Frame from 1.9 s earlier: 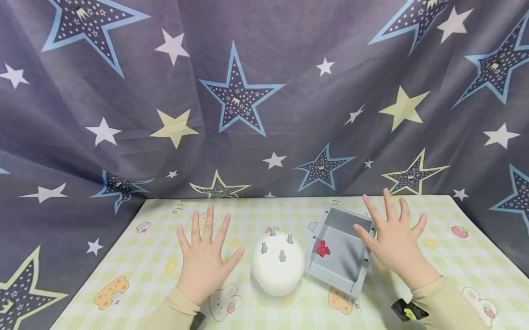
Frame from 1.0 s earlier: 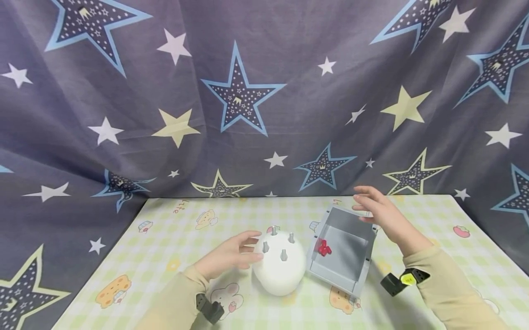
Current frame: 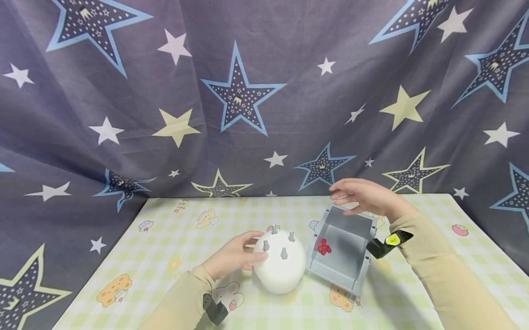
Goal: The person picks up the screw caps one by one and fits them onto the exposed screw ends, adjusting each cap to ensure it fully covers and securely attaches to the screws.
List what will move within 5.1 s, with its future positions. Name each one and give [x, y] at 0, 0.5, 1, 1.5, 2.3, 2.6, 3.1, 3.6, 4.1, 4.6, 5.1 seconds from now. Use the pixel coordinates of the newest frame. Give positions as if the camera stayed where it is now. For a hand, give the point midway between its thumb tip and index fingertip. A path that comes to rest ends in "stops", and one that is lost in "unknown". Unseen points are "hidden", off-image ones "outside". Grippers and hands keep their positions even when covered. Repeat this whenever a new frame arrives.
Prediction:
right hand: [326, 187] [320, 187] [323, 203] [323, 221] [318, 235] [318, 237] [317, 239] stops

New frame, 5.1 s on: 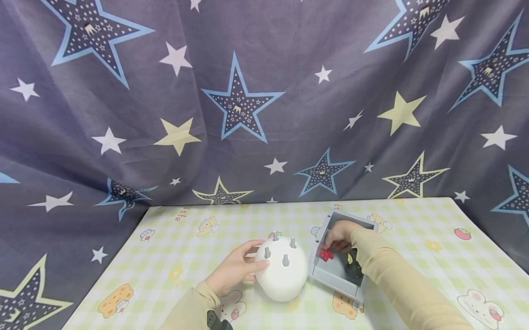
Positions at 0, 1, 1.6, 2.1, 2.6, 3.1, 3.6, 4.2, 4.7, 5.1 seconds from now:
red screw cap: hidden [328, 249] [332, 240] [330, 230] [330, 222] [325, 225] [321, 223] [310, 221] [300, 226] [295, 230]
right hand: [320, 247] [321, 245] [323, 239] [321, 227] [320, 219] [317, 222] [314, 220] [303, 220] [293, 227] [289, 230]

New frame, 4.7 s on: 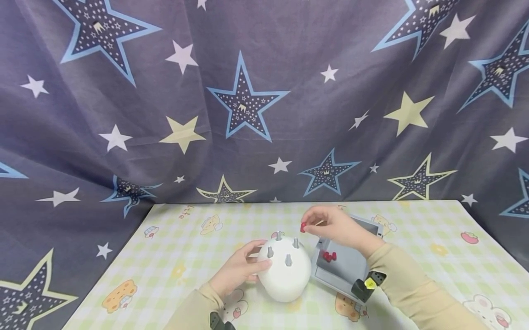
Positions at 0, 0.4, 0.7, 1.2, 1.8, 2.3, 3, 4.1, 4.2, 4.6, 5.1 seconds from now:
red screw cap: [303, 226] [299, 230] [296, 233] [296, 237] stops
right hand: [296, 227] [292, 230] [290, 233] [289, 236] [288, 239] [289, 241] [289, 241] [289, 237] [290, 235] [294, 227] [308, 214]

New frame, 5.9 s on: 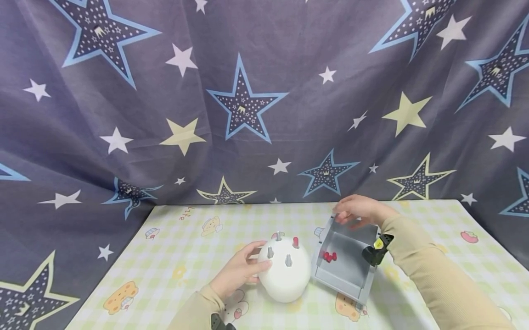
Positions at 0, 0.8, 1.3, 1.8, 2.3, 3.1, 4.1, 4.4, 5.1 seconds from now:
red screw cap: hidden [334, 256] [334, 256] [334, 256] [334, 256] [335, 256] [335, 251] [334, 247] [334, 244]
right hand: [325, 212] [326, 235] [324, 246] [325, 250] [324, 252] [326, 254] [325, 248] [325, 245] [327, 240]

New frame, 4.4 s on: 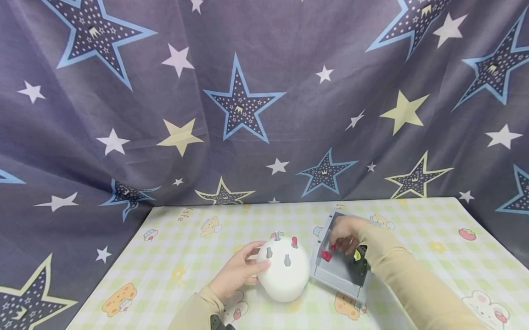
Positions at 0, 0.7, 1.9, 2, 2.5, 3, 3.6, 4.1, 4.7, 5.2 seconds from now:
red screw cap: [333, 247] [332, 243] [336, 228] [335, 228] [332, 223] [321, 214] [307, 210] [291, 220] [280, 222] [277, 227]
right hand: [324, 244] [326, 239] [327, 231] [328, 229] [322, 222] [313, 214] [300, 210] [284, 220] [274, 223] [270, 226]

